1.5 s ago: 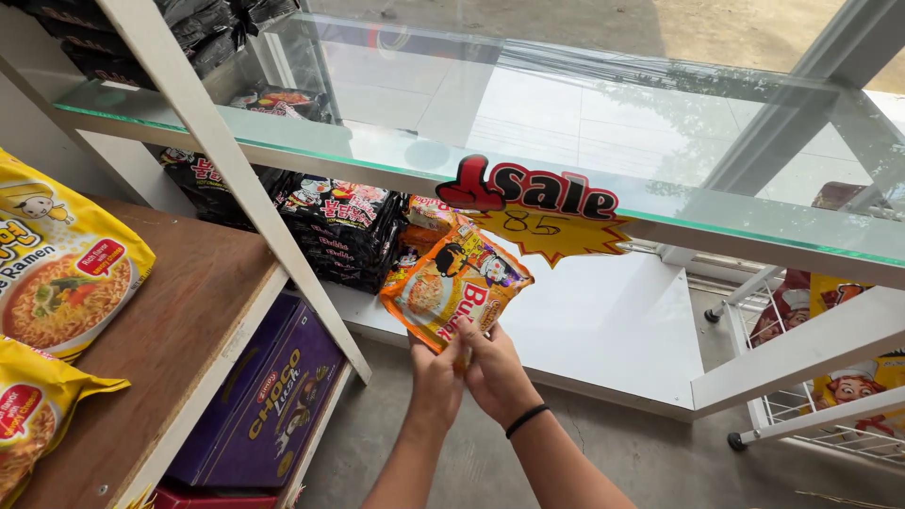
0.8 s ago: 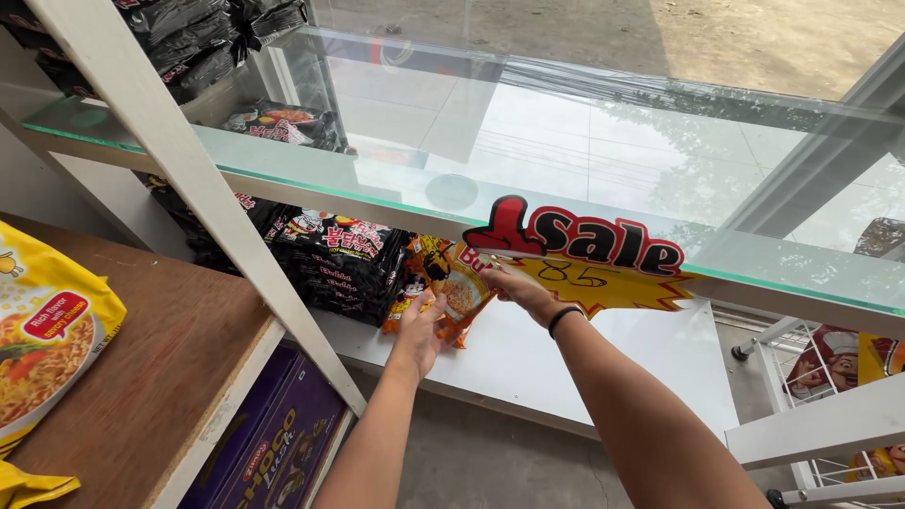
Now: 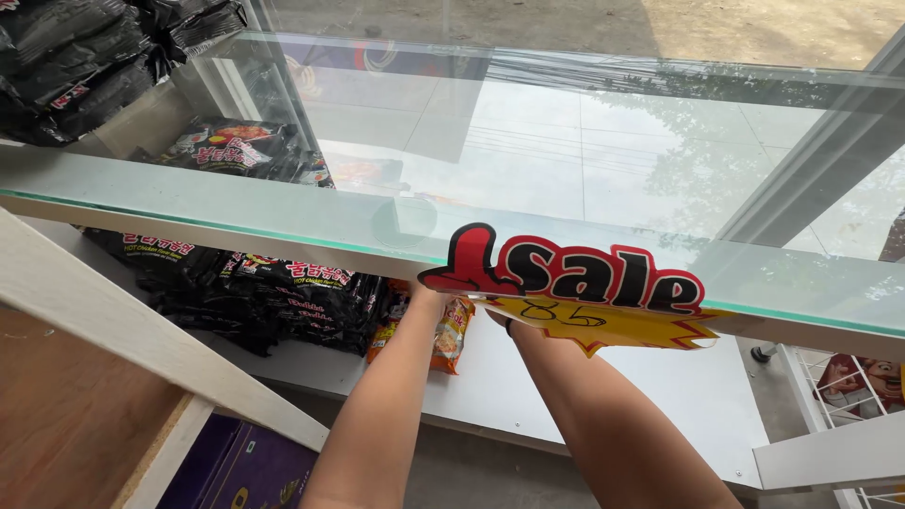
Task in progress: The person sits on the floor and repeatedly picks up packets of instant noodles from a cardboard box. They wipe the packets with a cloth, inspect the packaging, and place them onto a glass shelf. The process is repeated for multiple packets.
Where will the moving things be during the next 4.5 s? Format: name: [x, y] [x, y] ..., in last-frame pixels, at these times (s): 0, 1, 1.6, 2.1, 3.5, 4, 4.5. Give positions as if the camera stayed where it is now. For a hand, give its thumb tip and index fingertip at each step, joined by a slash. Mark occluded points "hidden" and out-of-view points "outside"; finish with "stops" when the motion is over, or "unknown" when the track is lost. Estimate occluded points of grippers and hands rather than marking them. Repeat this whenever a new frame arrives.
left hand: [456, 249]/[443, 247] [586, 457]/[591, 426] outside unknown
right hand: [471, 273]/[476, 264] [855, 466]/[820, 431] unknown

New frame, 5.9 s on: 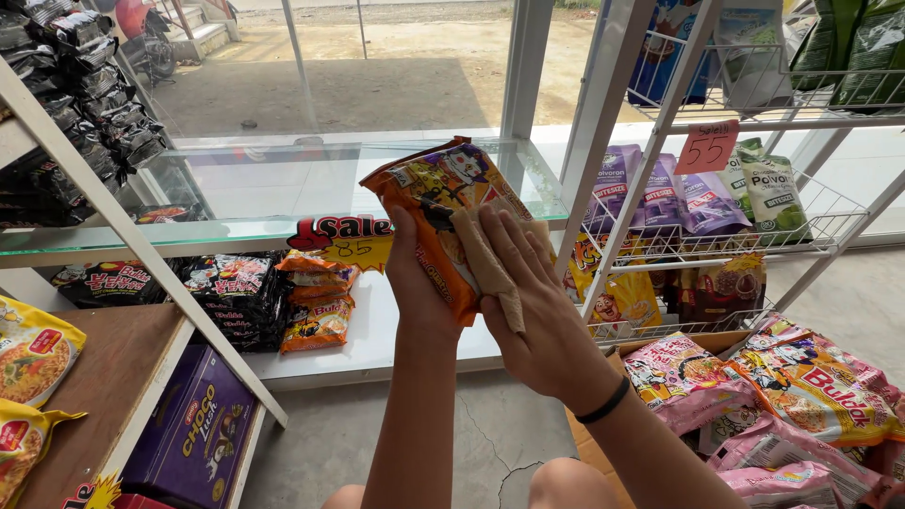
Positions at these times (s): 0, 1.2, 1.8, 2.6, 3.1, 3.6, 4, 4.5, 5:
orange Buldak noodle packet: [445, 219] [482, 268] [428, 251] [486, 288] [470, 295] [442, 285] [474, 296] [512, 296] [436, 279]
beige wiping cloth: [495, 259] [507, 229] [491, 279] [480, 292] [465, 288] [543, 290] [494, 261] [448, 272] [490, 297]
left hand: [393, 212]/[434, 185] [436, 237]/[488, 223] [374, 240]/[415, 217] [443, 263]/[489, 249] [418, 273]/[463, 254] [369, 268]/[408, 246] [430, 268]/[481, 247] [441, 288]/[479, 265] [370, 268]/[413, 237]
right hand: [486, 296]/[477, 225] [503, 222]/[499, 202] [501, 293]/[484, 245] [478, 313]/[453, 264] [462, 318]/[444, 268] [548, 295]/[536, 279] [492, 283]/[486, 233] [440, 301]/[424, 256] [503, 317]/[492, 265]

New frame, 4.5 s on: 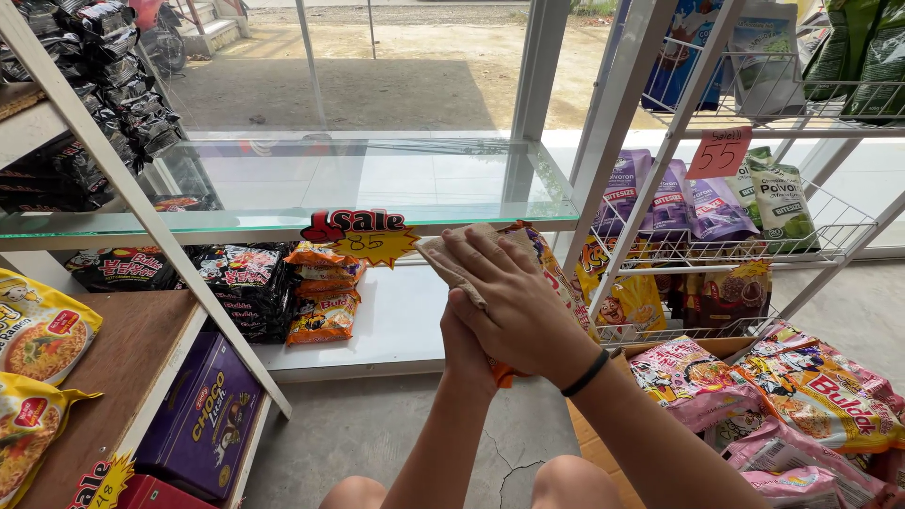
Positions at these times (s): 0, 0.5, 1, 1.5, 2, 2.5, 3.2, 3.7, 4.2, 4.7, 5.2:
orange Buldak noodle packet: [520, 290] [448, 272] [510, 330] [491, 310] [492, 317] [491, 314] [481, 301] [486, 303] [496, 259] [485, 270] [454, 261]
beige wiping cloth: [464, 262] [503, 287] [515, 261] [514, 263] [504, 268] [520, 248] [547, 264] [538, 277] [534, 204] [523, 230] [502, 260]
left hand: [451, 281]/[489, 259] [384, 259]/[425, 231] [468, 291]/[515, 282] [444, 279]/[495, 267] [463, 291]/[513, 292] [442, 288]/[485, 275] [403, 282]/[448, 264] [449, 284]/[451, 288] [448, 237]/[472, 240] [441, 257]/[472, 260] [415, 255]/[444, 254]
right hand: [454, 290]/[438, 248] [514, 308]/[504, 258] [502, 259]/[502, 221] [510, 268]/[502, 240] [498, 271]/[478, 248] [521, 250]/[501, 232] [540, 261]/[518, 248] [534, 289]/[525, 243] [523, 215]/[523, 173] [518, 237]/[499, 207] [499, 271]/[477, 236]

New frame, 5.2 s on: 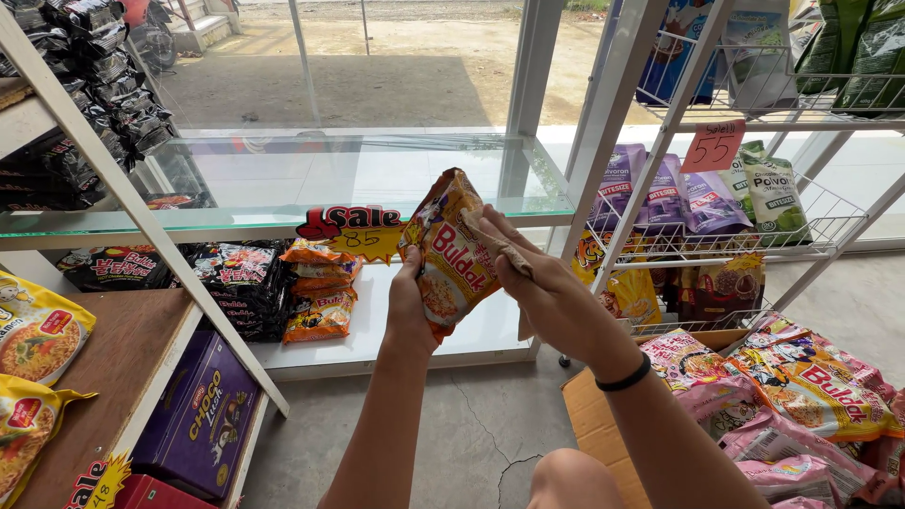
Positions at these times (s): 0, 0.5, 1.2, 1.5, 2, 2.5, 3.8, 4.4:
orange Buldak noodle packet: [452, 254] [452, 259] [478, 258] [477, 263] [449, 264] [438, 259] [489, 281] [486, 351]
beige wiping cloth: [502, 252] [586, 259] [486, 313] [485, 343] [556, 262] [508, 329] [543, 365] [572, 298]
left hand: [414, 249]/[442, 248] [406, 258]/[433, 244] [443, 277]/[477, 265] [440, 279]/[471, 273] [405, 273]/[428, 265] [387, 271]/[395, 274] [495, 322]/[474, 292] [370, 336]/[454, 316]
right hand: [500, 263]/[477, 229] [622, 236]/[594, 234] [471, 359]/[451, 300] [495, 396]/[456, 345] [554, 295]/[535, 241] [499, 359]/[479, 311] [570, 284]/[545, 278] [541, 303]/[520, 285]

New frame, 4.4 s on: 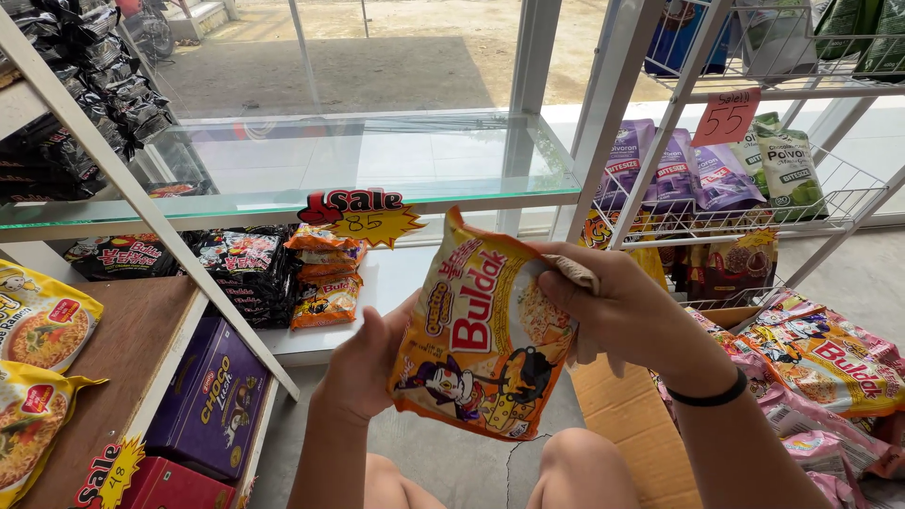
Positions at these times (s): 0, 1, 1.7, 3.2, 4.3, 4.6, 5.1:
orange Buldak noodle packet: [485, 328] [472, 306] [477, 319] [464, 254] [442, 249] [436, 239] [420, 244]
beige wiping cloth: [573, 273] [514, 338] [504, 276] [587, 259] [560, 268] [545, 295] [481, 349]
left hand: [367, 316]/[453, 295] [424, 299]/[464, 292] [433, 308]/[470, 301] [413, 256]/[438, 243] [405, 260]/[433, 242] [396, 258]/[417, 237] [393, 263]/[402, 249]
right hand: [540, 278]/[519, 261] [536, 387]/[487, 326] [521, 292]/[488, 247] [594, 278]/[588, 220] [544, 285]/[527, 262] [543, 305]/[528, 265] [466, 395]/[447, 357]

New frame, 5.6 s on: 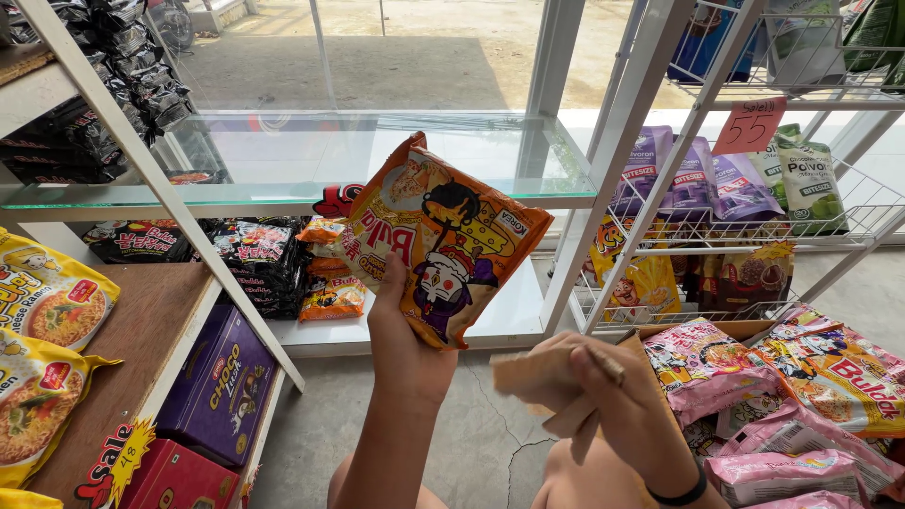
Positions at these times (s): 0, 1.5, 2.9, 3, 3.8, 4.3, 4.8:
orange Buldak noodle packet: [441, 240] [487, 322] [462, 318] [457, 307] [463, 324] [491, 312] [468, 307]
beige wiping cloth: [552, 382] [501, 296] [504, 287] [490, 324] [506, 280] [454, 305] [486, 324]
left hand: [391, 256]/[415, 238] [427, 300]/[481, 269] [403, 300]/[449, 262] [392, 297]/[439, 261] [404, 304]/[453, 268] [427, 323]/[453, 276] [408, 296]/[454, 263]
right hand: [583, 349]/[554, 359] [481, 340]/[472, 255] [499, 324]/[497, 255] [482, 368]/[482, 289] [499, 306]/[504, 244] [439, 349]/[441, 266] [465, 369]/[465, 293]

